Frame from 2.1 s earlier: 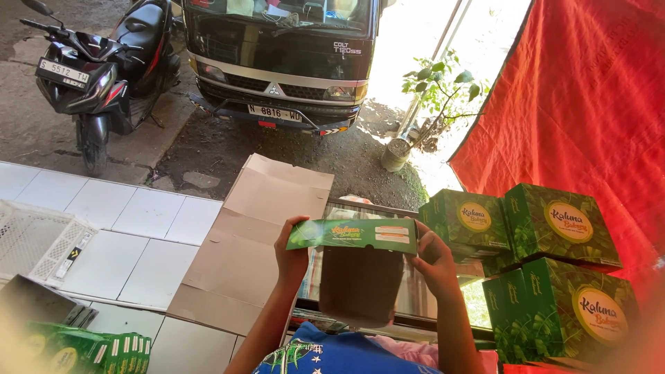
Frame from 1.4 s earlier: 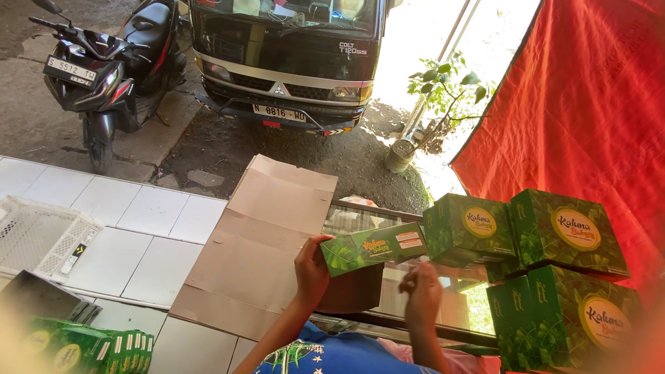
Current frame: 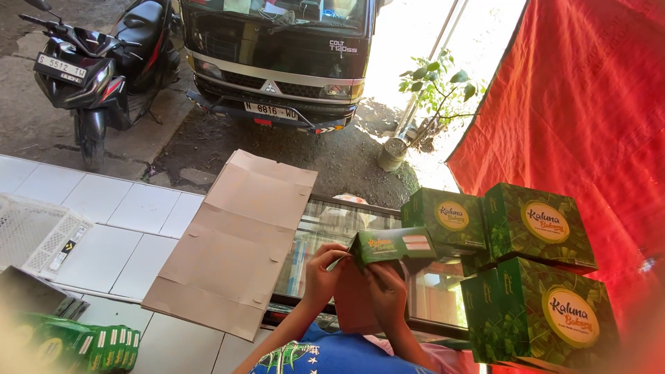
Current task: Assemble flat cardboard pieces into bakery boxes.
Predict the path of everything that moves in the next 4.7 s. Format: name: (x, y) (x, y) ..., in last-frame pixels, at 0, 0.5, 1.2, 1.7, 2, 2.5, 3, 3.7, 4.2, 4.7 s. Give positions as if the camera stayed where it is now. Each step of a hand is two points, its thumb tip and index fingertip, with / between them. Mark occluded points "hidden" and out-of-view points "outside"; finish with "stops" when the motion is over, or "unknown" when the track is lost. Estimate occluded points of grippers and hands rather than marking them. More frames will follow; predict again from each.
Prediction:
green Kaluna Bakery box: (387, 266) (390, 269) (389, 273) (392, 269) (391, 265) (386, 270) (385, 273) (376, 263) (385, 261) (373, 247)
left hand: (346, 260)/(348, 256) (352, 265)/(354, 261) (351, 266)/(353, 262) (355, 267)/(356, 263) (354, 272)/(358, 261) (351, 268)/(347, 237) (347, 270)/(337, 238) (330, 275)/(332, 259) (330, 275)/(338, 259) (318, 274)/(319, 270)
right hand: (369, 272)/(370, 264) (362, 275)/(362, 268) (358, 274)/(359, 263) (365, 266)/(363, 258) (365, 265)/(365, 255) (356, 269)/(354, 256) (356, 268)/(360, 256) (349, 263)/(358, 249) (330, 266)/(338, 272) (346, 255)/(351, 263)

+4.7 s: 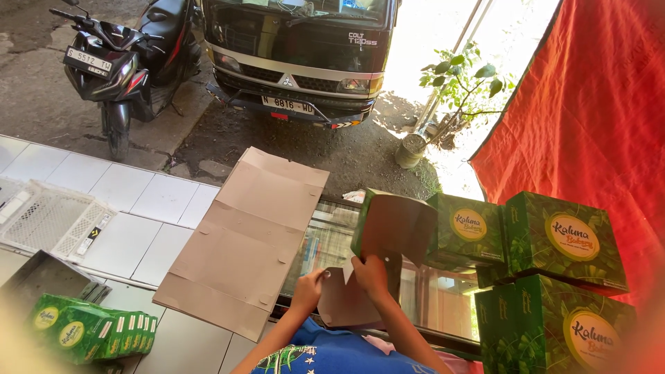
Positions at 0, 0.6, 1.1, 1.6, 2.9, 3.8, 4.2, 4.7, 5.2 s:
green Kaluna Bakery box: (382, 249) (382, 273) (386, 270) (388, 278) stops
left hand: (325, 274)/(327, 271) (332, 275)/(333, 276) (336, 276)/(338, 280) (337, 276)/(340, 279) (342, 278)/(341, 282) (338, 278)/(338, 282) (337, 276)/(337, 277) (338, 281)/(340, 277) (337, 288)/(340, 279)
right hand: (354, 256)/(360, 265) (340, 287)/(344, 286) (340, 282)/(341, 281) (335, 288)/(341, 280) (340, 291)/(345, 278) (401, 262)/(398, 259) (343, 277)/(341, 276) (349, 280)/(346, 281) (349, 282)/(346, 281)

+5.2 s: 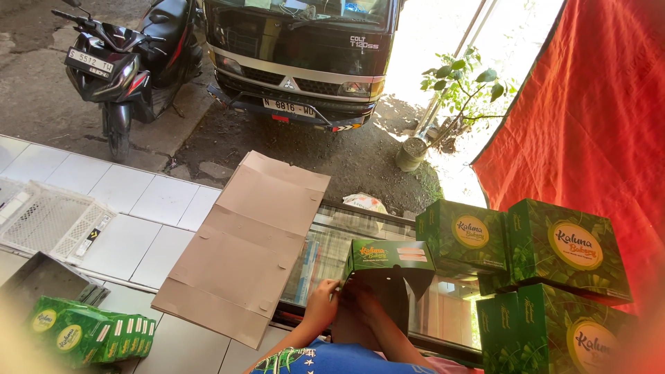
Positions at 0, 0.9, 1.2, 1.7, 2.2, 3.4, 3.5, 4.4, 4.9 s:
green Kaluna Bakery box: (386, 280) (364, 280) (361, 278) (365, 267) (361, 274) (353, 290) (353, 290) (355, 291) (383, 260)
left hand: (337, 291)/(340, 281) (321, 289)/(322, 267) (326, 281)/(320, 252) (327, 254)/(328, 255) (317, 260)/(324, 249) (309, 268)/(313, 254) (312, 273)/(315, 274) (330, 291)/(322, 276) (350, 260)/(344, 246)
right hand: (349, 284)/(346, 283) (389, 293)/(383, 292) (390, 293)/(399, 283) (394, 269)/(392, 258) (395, 273)/(391, 264) (397, 284)/(401, 269) (397, 286)/(395, 282) (379, 300)/(388, 288) (430, 294)/(421, 279)

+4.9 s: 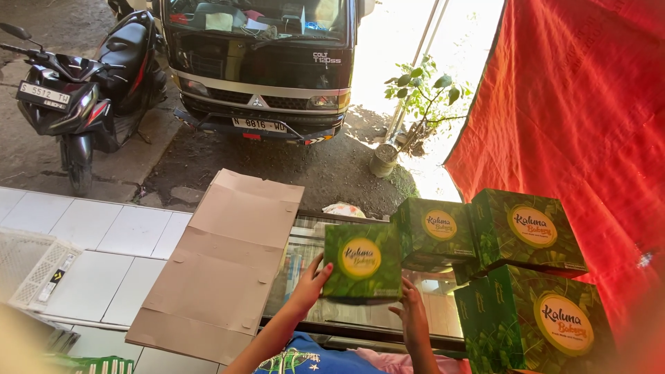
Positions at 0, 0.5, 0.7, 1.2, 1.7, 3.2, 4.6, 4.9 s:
green Kaluna Bakery box: (362, 263) (434, 223) (443, 223) stops
flat brown cardboard box blank: (220, 264) (220, 264) (220, 264) (220, 264) (220, 264) (258, 249) (334, 267) (333, 268)
flat brown cardboard box blank: hidden hidden hidden hidden hidden (197, 269) (215, 263) (213, 263)
left hand: (329, 267)/(323, 253) (412, 216)/(399, 208) (425, 217)/(408, 209) (390, 221)/(379, 214) (281, 258)/(260, 244) (287, 208)/(291, 211) (282, 247)/(264, 229) (280, 247)/(261, 229)
right hand: (410, 291)/(401, 278) (392, 310)/(394, 309) (392, 310)/(394, 307) (392, 312)/(395, 310) (390, 313)/(393, 310) (390, 312)/(392, 310) (375, 307)/(383, 310) (374, 307)/(383, 310)

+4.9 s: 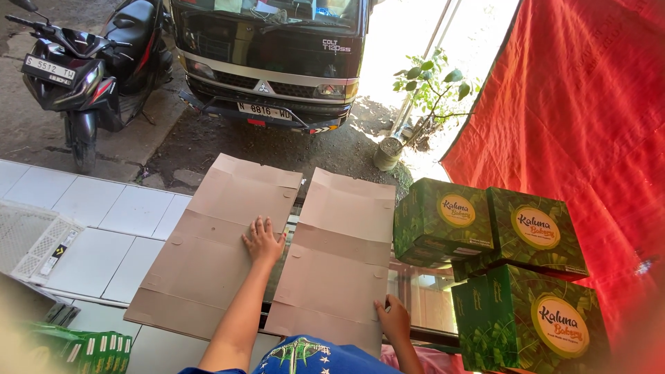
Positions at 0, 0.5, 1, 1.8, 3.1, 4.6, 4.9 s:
left hand: (284, 235)/(267, 216) (283, 232)/(264, 215) (323, 313)/(324, 288) (339, 335)/(345, 326) (356, 313)/(347, 315) (351, 313)/(345, 314) (355, 317)/(348, 318)
right hand: (375, 300)/(384, 303) (376, 300)/(384, 302) (375, 302)/(383, 306) (377, 302)/(388, 310) (375, 310)/(371, 315) (354, 313)/(358, 322) (356, 311)/(356, 317)

